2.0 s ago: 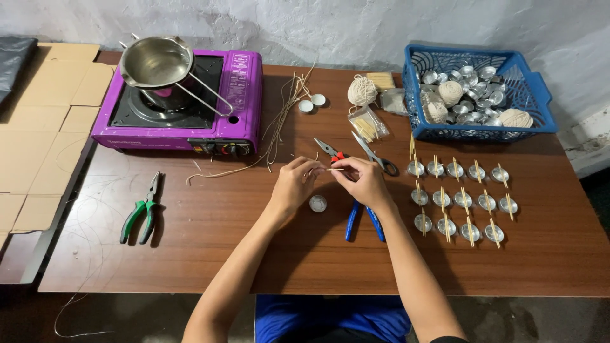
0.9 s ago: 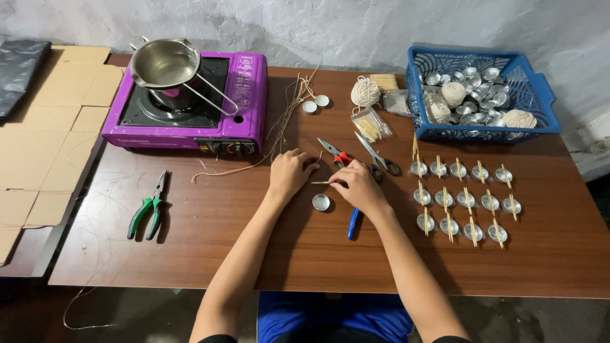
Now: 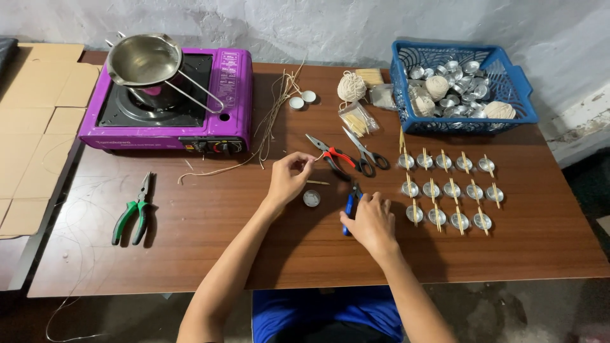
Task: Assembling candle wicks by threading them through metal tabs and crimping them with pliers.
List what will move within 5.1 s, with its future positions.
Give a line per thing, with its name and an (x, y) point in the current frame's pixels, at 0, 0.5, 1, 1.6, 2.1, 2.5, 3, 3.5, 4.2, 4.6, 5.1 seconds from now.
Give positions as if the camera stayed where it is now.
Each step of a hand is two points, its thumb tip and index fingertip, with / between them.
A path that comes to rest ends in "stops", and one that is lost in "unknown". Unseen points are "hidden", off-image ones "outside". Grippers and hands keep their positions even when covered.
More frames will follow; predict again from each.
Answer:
black-handled scissors: (364, 152) (364, 153) (366, 157) (345, 174) (333, 175) (328, 175) (331, 180) (327, 182) (351, 166) (370, 154) (370, 155)
blue-handled cutters: (355, 199) (365, 212) stops
left hand: (313, 162)/(315, 159) (323, 166)/(323, 163) (317, 163)/(316, 159) (316, 162)/(314, 160) (319, 162)/(318, 159) (322, 164)/(320, 164) (316, 167)/(316, 166) (307, 168)/(307, 167) (297, 163)/(294, 162) (318, 160)/(310, 152) (322, 153)/(317, 149)
right hand: (339, 214)/(366, 204) (365, 172)/(372, 159) (368, 179)/(371, 165) (343, 192)/(337, 182) (322, 187)/(323, 187) (317, 191)/(322, 192) (320, 194)/(324, 196) (320, 197)/(328, 202) (342, 179)/(347, 174) (368, 179)/(377, 166) (367, 178)/(378, 164)

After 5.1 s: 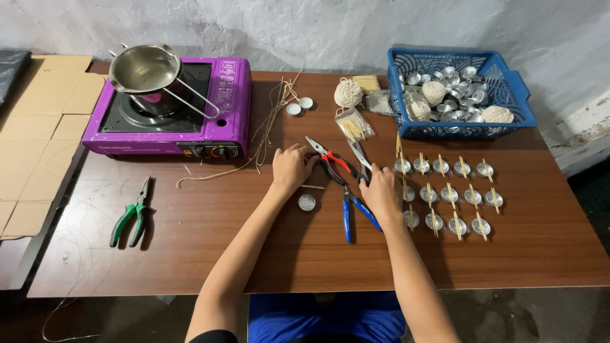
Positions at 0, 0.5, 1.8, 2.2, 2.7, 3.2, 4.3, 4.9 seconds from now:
wooden wick-holder stick: (313, 187) (313, 187) (308, 186) (311, 170) (312, 171) (313, 172) (311, 176) (309, 177)
left hand: (317, 158)/(313, 155) (320, 161)/(317, 157) (294, 164)/(293, 156) (297, 169)/(290, 155) (305, 171)/(298, 158) (307, 173)/(298, 160) (308, 179)/(300, 159) (309, 183)/(302, 162)
right hand: (362, 183)/(374, 170) (362, 181)/(373, 167) (317, 189)/(318, 183) (320, 175)/(319, 172) (320, 176)/(320, 173) (319, 177)/(320, 174) (318, 179)/(316, 174) (317, 180)/(315, 175)

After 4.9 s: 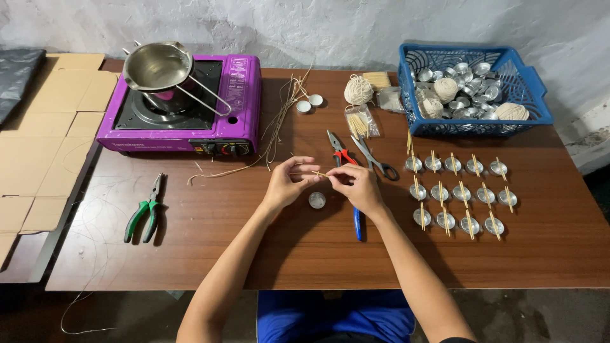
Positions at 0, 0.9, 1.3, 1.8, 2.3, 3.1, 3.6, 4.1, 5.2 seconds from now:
left hand: (320, 181)/(313, 159) (325, 180)/(323, 171) (324, 181)/(322, 174) (320, 183)/(320, 177) (314, 177)/(319, 179) (318, 180)/(319, 184) (317, 180)/(317, 181) (326, 184)/(326, 177) (325, 188)/(319, 173)

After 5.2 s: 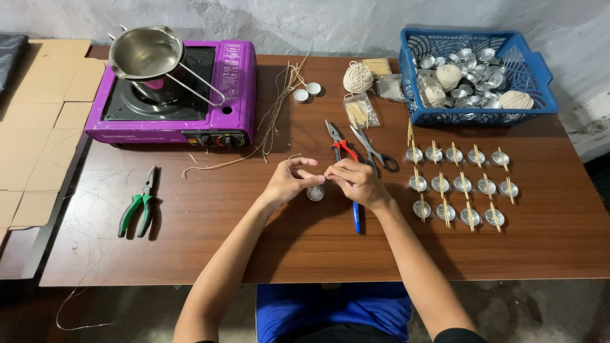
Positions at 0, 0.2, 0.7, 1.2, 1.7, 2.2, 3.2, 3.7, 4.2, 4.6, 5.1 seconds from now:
red-handled needle-nose pliers: (340, 144) (340, 144) (339, 144) (338, 155) (322, 165) stops
wooden wick-holder stick: (325, 176) (325, 166) (318, 158) (302, 142) stops
left hand: (324, 181)/(317, 166) (320, 172)/(309, 158) (306, 163)/(311, 162) (294, 153)/(295, 152) (289, 150)/(291, 148) (290, 150)/(292, 147) (287, 150)/(292, 148) (289, 150)/(293, 148) (289, 150)/(294, 148) (287, 148)/(291, 147) (298, 149)/(293, 142)
right hand: (327, 175)/(322, 170) (327, 170)/(328, 155) (333, 161)/(350, 154) (345, 163)/(341, 175) (327, 174)/(329, 186) (333, 176)/(331, 183) (329, 174)/(331, 186) (328, 175)/(327, 183) (329, 179)/(326, 182) (330, 178)/(330, 186) (332, 174)/(332, 183)

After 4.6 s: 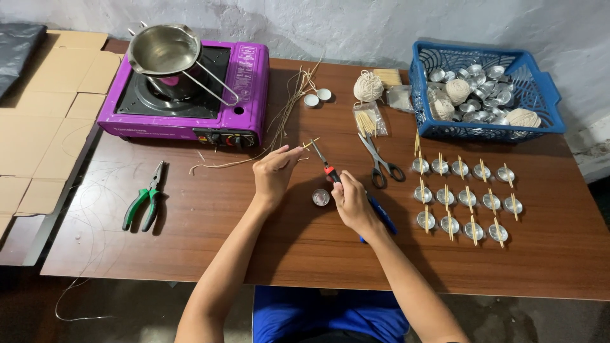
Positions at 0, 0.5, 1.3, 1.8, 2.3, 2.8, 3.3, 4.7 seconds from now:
red-handled needle-nose pliers: (329, 170) (331, 168) (331, 170) (333, 172) (343, 162) stops
wooden wick-holder stick: (309, 144) (310, 143) (311, 146) (312, 148) (309, 145) (319, 154) (328, 175) (324, 196)
left hand: (298, 151)/(303, 150) (308, 153)/(305, 145) (309, 155)/(306, 145) (309, 155)/(307, 147) (308, 152)/(306, 145) (315, 160)/(314, 154) (323, 175)/(324, 172) (320, 189)/(324, 174)
right hand: (338, 183)/(338, 192) (341, 180)/(340, 189) (338, 180)/(334, 187) (341, 183)/(336, 188) (346, 176)/(348, 181) (337, 181)/(346, 177) (338, 177)/(336, 169) (324, 209)/(333, 201)

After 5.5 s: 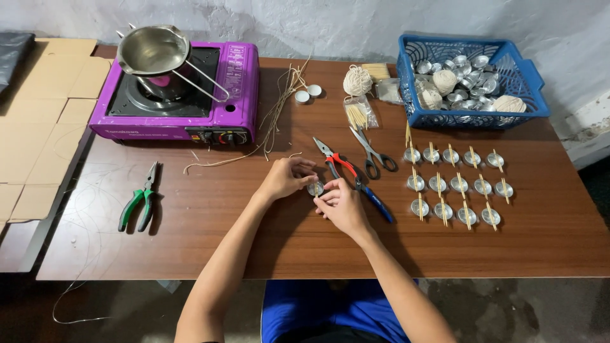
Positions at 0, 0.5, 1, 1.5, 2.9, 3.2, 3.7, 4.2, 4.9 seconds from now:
wooden wick-holder stick: (316, 189) (315, 190) (315, 191) (314, 190) (541, 217) (529, 218) (522, 216) (520, 215) (516, 216)
aluminium tealight cup: (315, 188) (314, 190) (315, 190) (314, 189) (538, 216) (528, 219) (520, 216) stops
left hand: (316, 182)/(316, 167) (314, 184)/(315, 168) (306, 199)/(306, 174) (308, 203)/(308, 171) (325, 184)/(323, 175) (320, 182)/(321, 174) (319, 184)/(319, 177) (319, 183)/(319, 177) (324, 149)/(316, 149)
right hand: (315, 200)/(325, 190) (316, 202)/(323, 190) (322, 205)/(323, 180) (319, 203)/(321, 183) (538, 229)/(536, 216) (526, 231)/(523, 218) (520, 229)/(516, 212) (520, 229)/(515, 210) (514, 169)/(516, 155)

